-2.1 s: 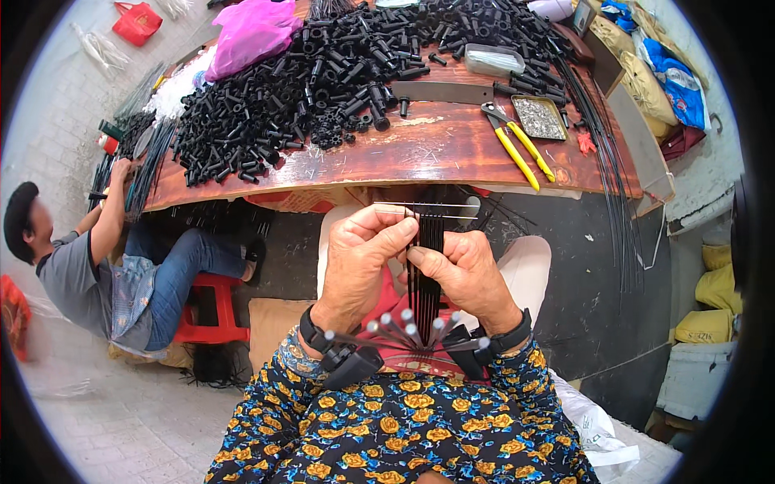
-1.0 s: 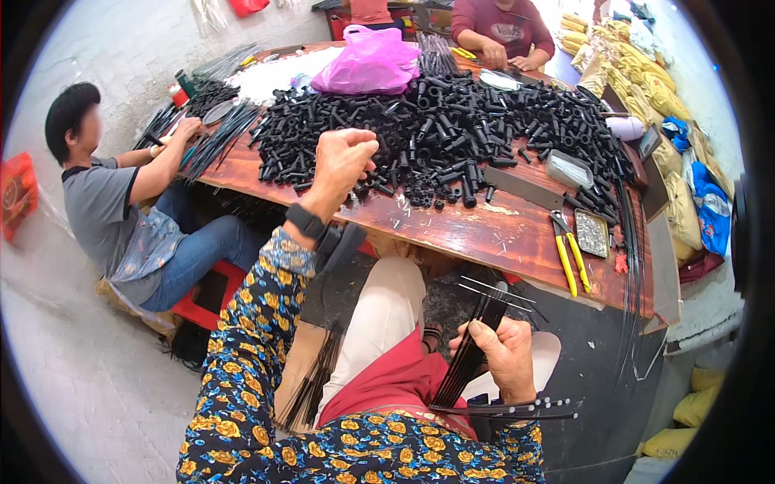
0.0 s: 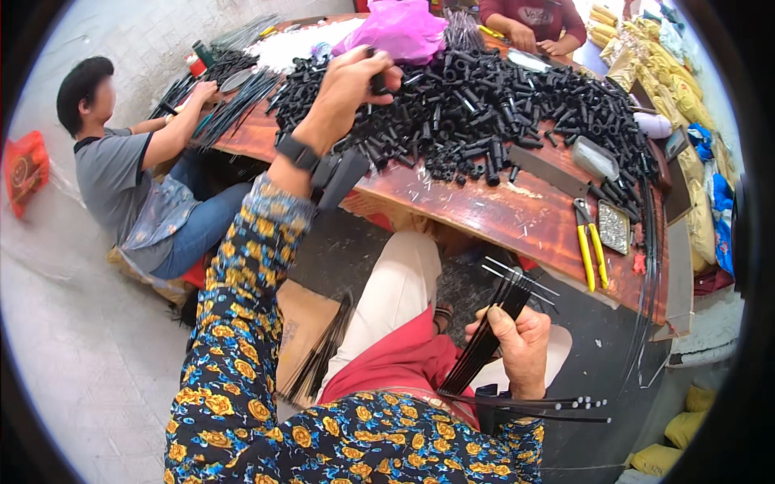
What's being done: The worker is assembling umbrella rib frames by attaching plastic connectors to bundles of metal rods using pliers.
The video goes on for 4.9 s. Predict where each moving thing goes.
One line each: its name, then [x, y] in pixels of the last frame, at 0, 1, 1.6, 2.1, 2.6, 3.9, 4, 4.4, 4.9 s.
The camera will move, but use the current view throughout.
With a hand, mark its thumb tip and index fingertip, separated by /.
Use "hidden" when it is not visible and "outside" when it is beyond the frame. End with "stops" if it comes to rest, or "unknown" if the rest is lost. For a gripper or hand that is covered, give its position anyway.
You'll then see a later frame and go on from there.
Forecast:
bundle of black umbrella ribs: [478, 351] [475, 366] stops
long black plastic runner sleeve: [377, 75] [348, 161] [356, 160] [458, 251] [482, 258] [468, 252] [467, 253] [467, 255] [469, 263]
short black plastic connector: hidden hidden [373, 175] [485, 251] [509, 256] [498, 251] [497, 252] stops
left hand: [384, 54]/[392, 65] [356, 171]/[351, 160] [370, 166]/[369, 155] [484, 248]/[488, 239] [505, 255]/[512, 237] [490, 249]/[501, 227] [490, 250]/[501, 226] [489, 251]/[502, 227] [491, 258]/[501, 246]
right hand: [492, 309]/[482, 314] [491, 322]/[479, 329] [491, 326]/[480, 333] [489, 319]/[479, 336] [497, 316]/[485, 335] [491, 316]/[480, 331] stops

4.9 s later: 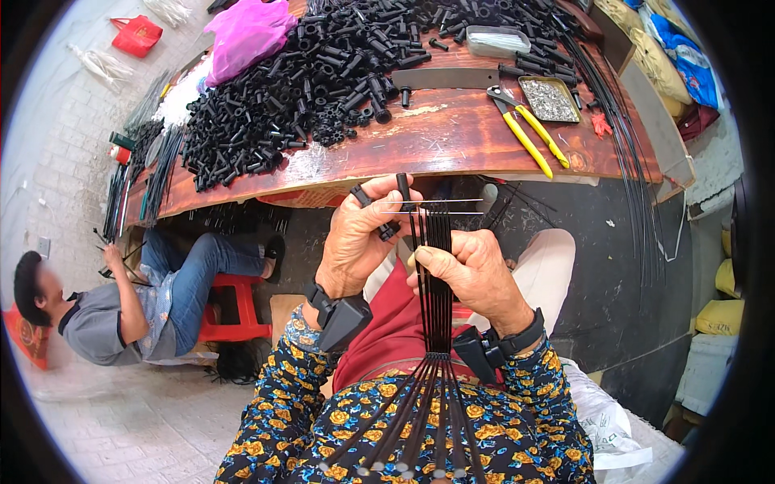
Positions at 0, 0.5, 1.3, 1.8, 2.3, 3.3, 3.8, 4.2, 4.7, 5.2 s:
long black plastic runner sleeve: [374, 212] [375, 212] [369, 230] [368, 219] [371, 228] [377, 228] [375, 227] [367, 228] [382, 231] [380, 234]
left hand: [391, 196]/[402, 178] [392, 194]/[400, 182] [401, 212]/[403, 175] [394, 188]/[401, 179] [389, 194]/[399, 185] [376, 201]/[394, 184] [376, 207]/[388, 170] [376, 203]/[380, 168] [402, 220]/[401, 174] [397, 220]/[400, 189]
right hand: [420, 251]/[422, 272] [422, 246]/[422, 271] [422, 238]/[424, 260] [416, 243]/[426, 258] [415, 235]/[443, 256] [417, 244]/[409, 246] [412, 241]/[412, 246] [417, 217]/[415, 245] [419, 230]/[407, 197] [422, 229]/[410, 200]

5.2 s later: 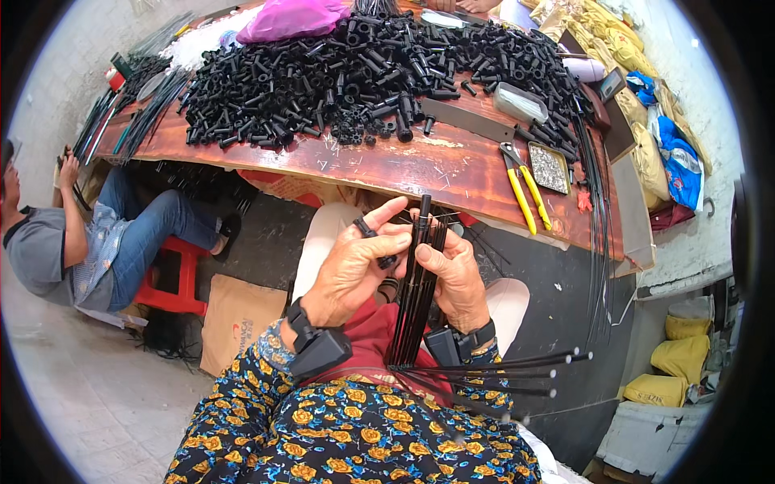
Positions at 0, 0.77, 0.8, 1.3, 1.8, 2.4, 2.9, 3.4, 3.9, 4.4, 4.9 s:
bundle of black umbrella ribs: [412, 317] [413, 318] [413, 319] [409, 320] [407, 322] [409, 323] [409, 320] [408, 319] [414, 317] [418, 306] [423, 303]
long black plastic runner sleeve: [374, 242] [417, 169] [419, 170] [419, 180] [411, 186] [415, 188] [416, 191] [415, 190] [416, 190] [412, 192] [427, 193]
left hand: [398, 233]/[402, 205] [431, 154]/[439, 145] [432, 154]/[441, 146] [425, 179]/[430, 160] [411, 185]/[429, 162] [412, 221]/[430, 152] [411, 237]/[436, 172] [412, 234]/[434, 170] [407, 235]/[427, 165] [398, 240]/[416, 159] [402, 230]/[423, 150]
right hand: [421, 248]/[412, 219] [421, 251]/[413, 241] [420, 251]/[412, 241] [416, 247]/[411, 240] [412, 246]/[408, 241] [416, 249]/[408, 239] [417, 248]/[407, 235] [415, 248]/[407, 233] [417, 246]/[406, 232] [410, 249]/[400, 230] [422, 248]/[409, 230]

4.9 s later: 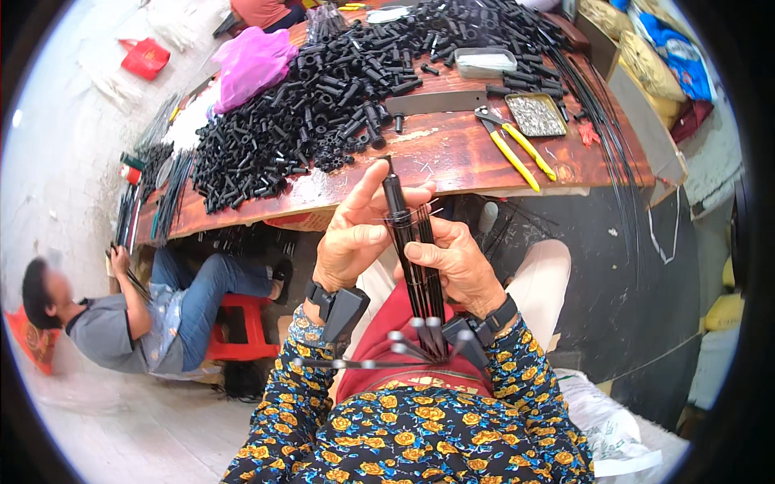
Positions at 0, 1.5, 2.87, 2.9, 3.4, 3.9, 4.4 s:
bundle of black umbrella ribs: [425, 300] [424, 313] [392, 271] [391, 271] [395, 261] [399, 264] [404, 254]
long black plastic runner sleeve: [395, 195] [410, 189] [365, 178] [367, 178] [378, 173] [380, 177] [376, 154]
left hand: [381, 237]/[378, 156] [408, 233]/[405, 160] [380, 201]/[376, 192] [382, 198]/[379, 191] [381, 196]/[375, 184] [371, 196]/[382, 194] [376, 167]/[391, 170]
right hand: [410, 248]/[398, 233] [424, 243]/[412, 230] [378, 231]/[372, 204] [379, 232]/[373, 204] [396, 226]/[404, 242] [409, 220]/[404, 243] [394, 205]/[392, 223]

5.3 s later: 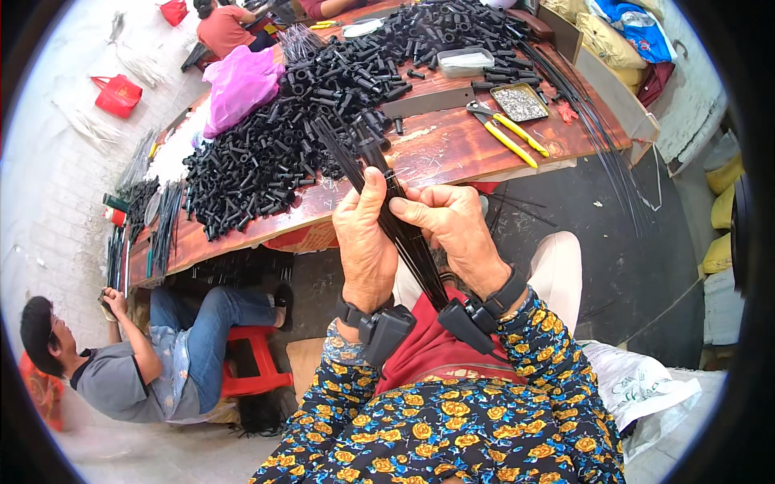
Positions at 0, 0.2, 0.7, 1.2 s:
bundle of black umbrella ribs: [403, 237] [403, 233] [408, 236] [418, 245]
left hand: [363, 173]/[389, 174] [365, 172]/[391, 173] [366, 177]/[394, 183] [367, 177]/[403, 186]

